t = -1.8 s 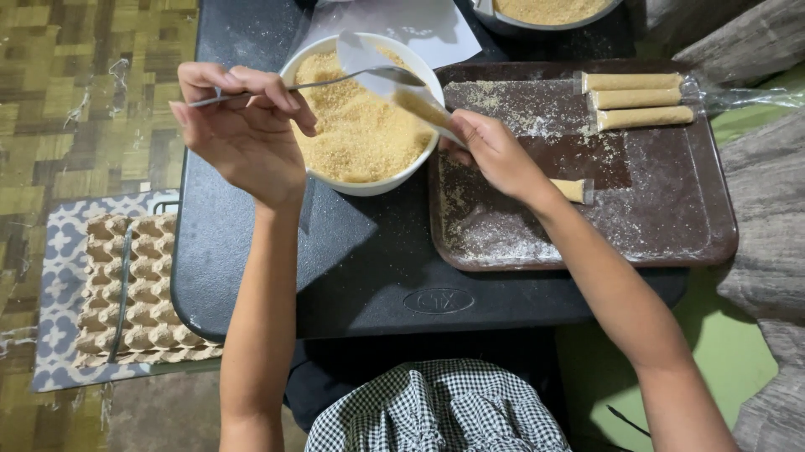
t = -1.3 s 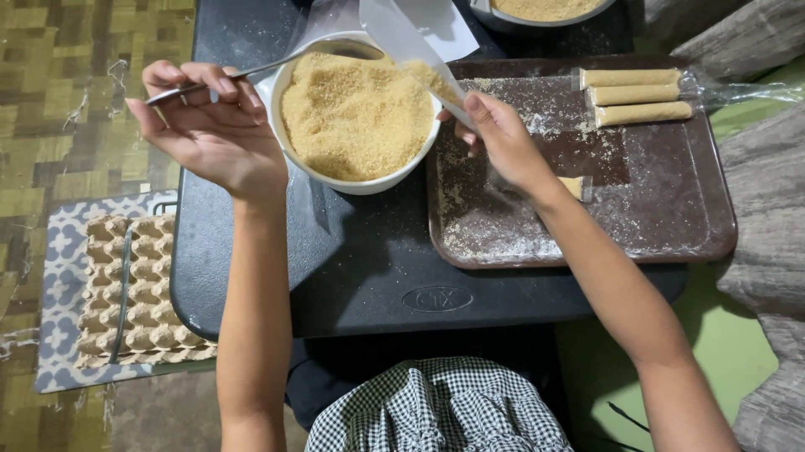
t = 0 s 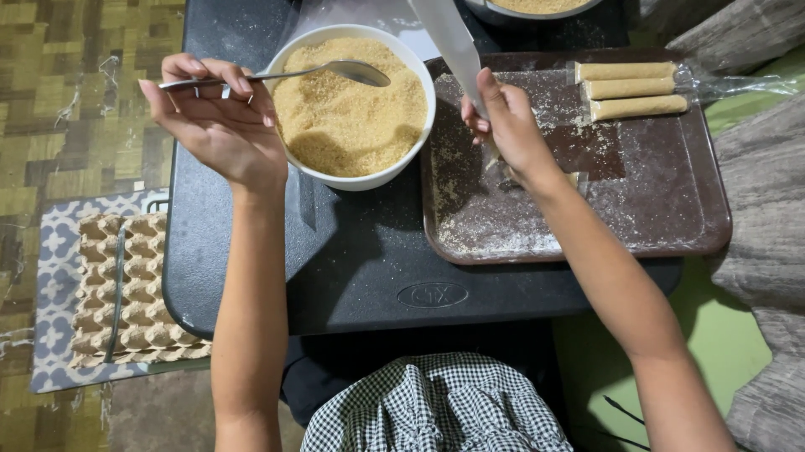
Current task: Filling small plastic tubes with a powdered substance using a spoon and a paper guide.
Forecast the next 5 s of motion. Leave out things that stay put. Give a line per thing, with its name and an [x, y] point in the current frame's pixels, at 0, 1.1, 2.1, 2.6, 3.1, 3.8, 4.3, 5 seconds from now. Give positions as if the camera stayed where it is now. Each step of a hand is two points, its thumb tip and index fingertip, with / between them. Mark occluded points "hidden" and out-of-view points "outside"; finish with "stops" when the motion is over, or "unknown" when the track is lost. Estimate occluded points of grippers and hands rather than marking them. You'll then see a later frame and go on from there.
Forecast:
metal spoon: [277, 75] [273, 69] [263, 73] [289, 97] [230, 83] [293, 91] [310, 94] [290, 83]
folded white paper guide: [455, 44] [538, 41] [605, 7] [433, 92] [419, 101] [416, 121] [415, 119] [405, 107]
clear plastic tube: [535, 180] [524, 166] [628, 148] [546, 182] [535, 184] [531, 189] [529, 191] [524, 190]
left hand: [147, 87]/[206, 79] [156, 81]/[215, 64] [162, 80]/[222, 66] [210, 66]/[260, 78] [109, 83]/[169, 73] [171, 88]/[229, 79] [199, 92]/[258, 82] [148, 106]/[217, 89]
right hand: [487, 79]/[469, 124] [554, 50]/[508, 62] [629, 11]/[607, 36] [481, 109]/[471, 136] [463, 120]/[456, 145] [450, 132]/[446, 158] [446, 131]/[442, 158] [445, 123]/[440, 150]

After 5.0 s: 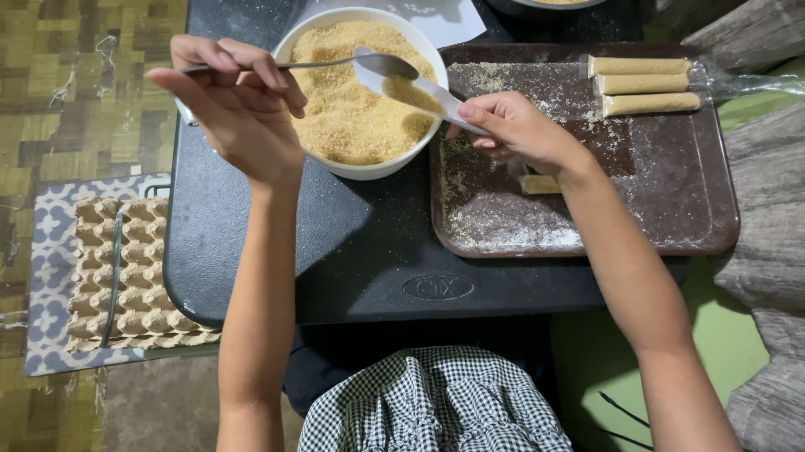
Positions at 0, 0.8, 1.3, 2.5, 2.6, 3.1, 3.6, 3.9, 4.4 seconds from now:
metal spoon: [308, 64] [253, 37] [254, 37] [264, 50] [263, 51] [277, 56] [286, 57] stops
folded white paper guide: [419, 95] [449, 54] [462, 54] [752, 8] [753, 8] [800, 55] outside [727, 98] [635, 116]
clear plastic tube: [536, 185] [529, 177] [527, 176] [595, 116] [597, 116] [653, 125] [651, 134] [649, 136] [626, 129]
left hand: [161, 82]/[232, 67] [106, 87]/[167, 63] [109, 84]/[169, 62] [124, 70]/[192, 56] [125, 69]/[193, 57] [143, 67]/[208, 57] [147, 61]/[215, 53] [151, 62]/[219, 56] [153, 64]/[221, 55]
right hand: [460, 113]/[452, 141] [478, 82]/[456, 110] [485, 82]/[460, 103] outside outside outside/[778, 53] outside/[789, 56] [733, 75]/[730, 67] [667, 136]/[646, 105]

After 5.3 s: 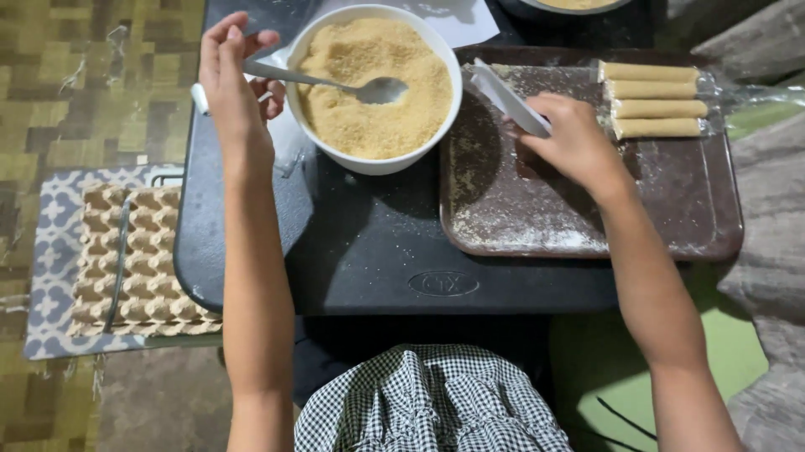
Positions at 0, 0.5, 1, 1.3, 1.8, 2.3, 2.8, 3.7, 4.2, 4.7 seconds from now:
folded white paper guide: [511, 100] [518, 92] [468, 161] [458, 166] [517, 60] [561, 59] [543, 66] [392, 21] [402, 38] [413, 47]
clear plastic tube: [309, 173] [314, 187] [407, 207] [401, 210] [499, 195] [525, 178] [553, 182] [501, 172] [492, 171] [512, 163]
left hand: [234, 32]/[245, 21] [318, 172]/[299, 179] [439, 243]/[432, 246] [480, 265]/[477, 265] [532, 281]/[520, 278] [542, 298]/[527, 297] [489, 133]/[487, 87] [389, 6]/[380, 2] [400, 24]/[391, 18] [417, 39]/[429, 50]
right hand: [513, 141]/[510, 113] [501, 149]/[514, 135] [461, 186]/[435, 188] [450, 222]/[427, 207] [468, 122]/[467, 110] [516, 92]/[508, 70] [493, 119]/[492, 115] [486, 124]/[490, 107] [487, 121]/[490, 104] [491, 117]/[494, 98]

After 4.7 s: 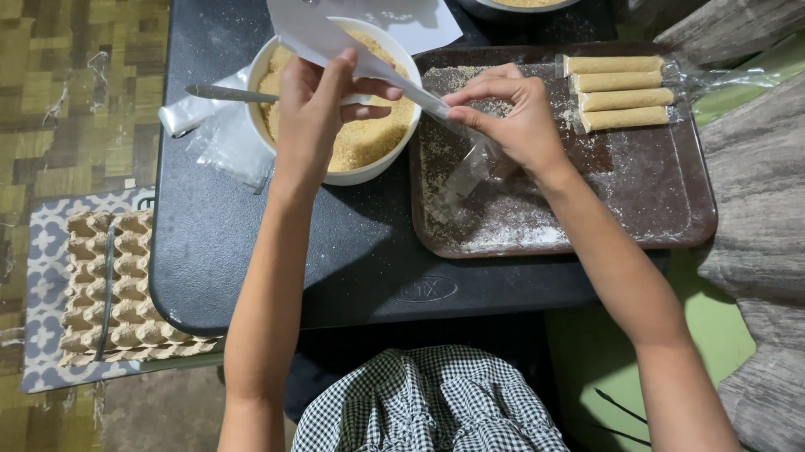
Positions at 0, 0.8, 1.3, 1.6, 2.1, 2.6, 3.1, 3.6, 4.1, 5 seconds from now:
metal spoon: [264, 98] [264, 98] [264, 98] [264, 98] [264, 98] [264, 98] [264, 98] [264, 98] [261, 85] [223, 94]
folded white paper guide: [352, 56] [350, 58] [355, 71] [369, 68] [359, 71] [363, 94] [365, 87] [445, 45] outside [404, 72]
clear plastic tube: [468, 163] [455, 172] [474, 168] [474, 169] [466, 179] [474, 171] [476, 180] [493, 169] [585, 142] [484, 147]
left hand: [353, 49]/[371, 58] [380, 64]/[362, 41] [374, 68]/[377, 63] [399, 90]/[394, 62] [408, 109]/[413, 103] [419, 113]/[414, 101] [423, 120]/[428, 108] [197, 32]/[181, 31] [221, 56]/[198, 44] [155, 50]/[205, 56]
right hand: [447, 118]/[449, 100] [442, 124]/[439, 99] [444, 134]/[438, 110] [443, 126]/[439, 106] [436, 142]/[433, 113] [444, 125]/[438, 105] [437, 137]/[431, 115] [464, 97]/[450, 98] outside [470, 100]/[454, 99]

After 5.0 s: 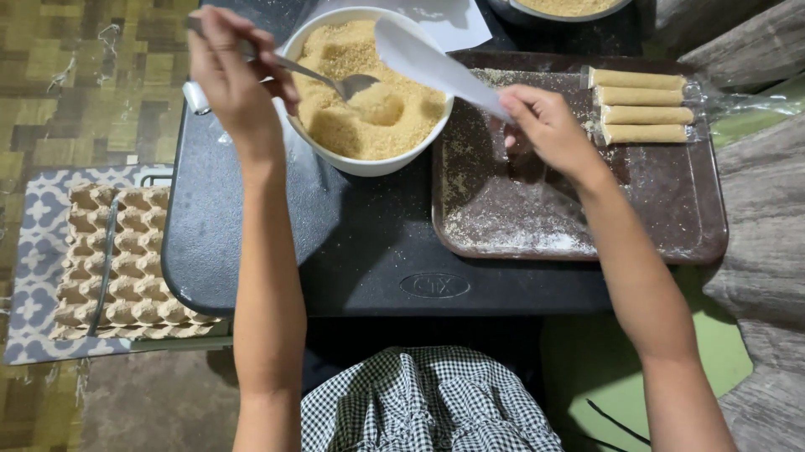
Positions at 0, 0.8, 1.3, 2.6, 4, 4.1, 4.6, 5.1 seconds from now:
metal spoon: [299, 69] [282, 63] [344, 57] [378, 60] [314, 50] [326, 53] [334, 78] [298, 75]
folded white paper guide: [438, 69] [417, 92] [415, 99] [412, 88] [496, 42] [496, 42] [436, 56] [436, 62]
clear plastic tube: [509, 151] [523, 172] [519, 173] [516, 172] [523, 140] [524, 145] [517, 159] [516, 159]
left hand: [210, 22]/[254, 34] [159, 18]/[204, 28] [240, 21]/[285, 31] [225, 65]/[291, 61] [170, 57]/[233, 45] [195, 52]/[253, 46] [238, 30]/[288, 51] [184, 22]/[235, 45]
right hand: [502, 102]/[483, 100] [477, 113]/[459, 117] [473, 115]/[458, 130] [481, 107]/[464, 119] [517, 76]/[493, 80] [513, 79]/[494, 78] [495, 95]/[475, 93] [496, 93]/[476, 92]

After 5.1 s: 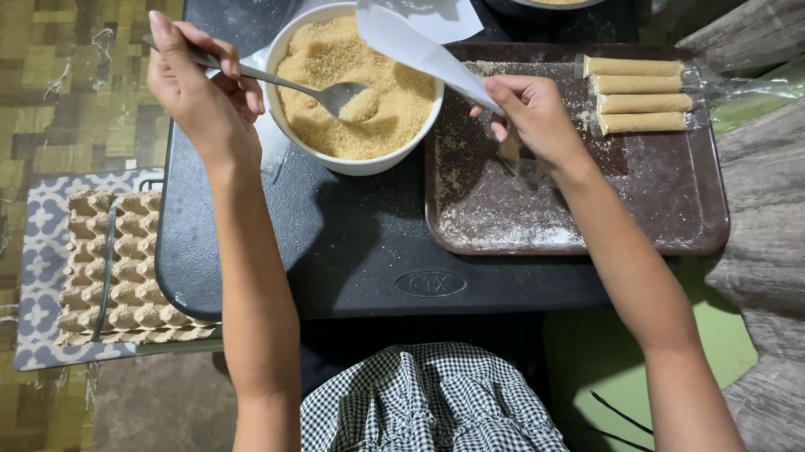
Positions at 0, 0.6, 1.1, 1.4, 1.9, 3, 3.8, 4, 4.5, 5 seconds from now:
metal spoon: [267, 77] [322, 65] [340, 62] [358, 63] [261, 36] [302, 49] [298, 69] [292, 68] [270, 72] [327, 75]
folded white paper guide: [424, 55] [417, 98] [412, 98] [409, 91] [426, 61] [507, 38] outside [633, 6] [426, 79] [407, 112]
clear plastic tube: [509, 153] [513, 165] [514, 165] [510, 164] [507, 159] [492, 137] [642, 90] [595, 133] [526, 162] [518, 179]
left hand: [156, 24]/[213, 45] [204, 19]/[261, 39] [230, 33]/[289, 42] [238, 46]/[299, 42] [101, 85]/[163, 48] [212, 42]/[270, 44] [208, 34]/[268, 48] [182, 33]/[246, 44] [126, 44]/[193, 48] [202, 47]/[261, 50]
right hand: [486, 86]/[466, 85] [473, 107]/[457, 129] [471, 107]/[458, 132] [475, 104]/[457, 120] [481, 93]/[460, 103] [495, 89]/[487, 75] outside outside/[626, 6] [483, 87]/[468, 97] [461, 114]/[453, 133]

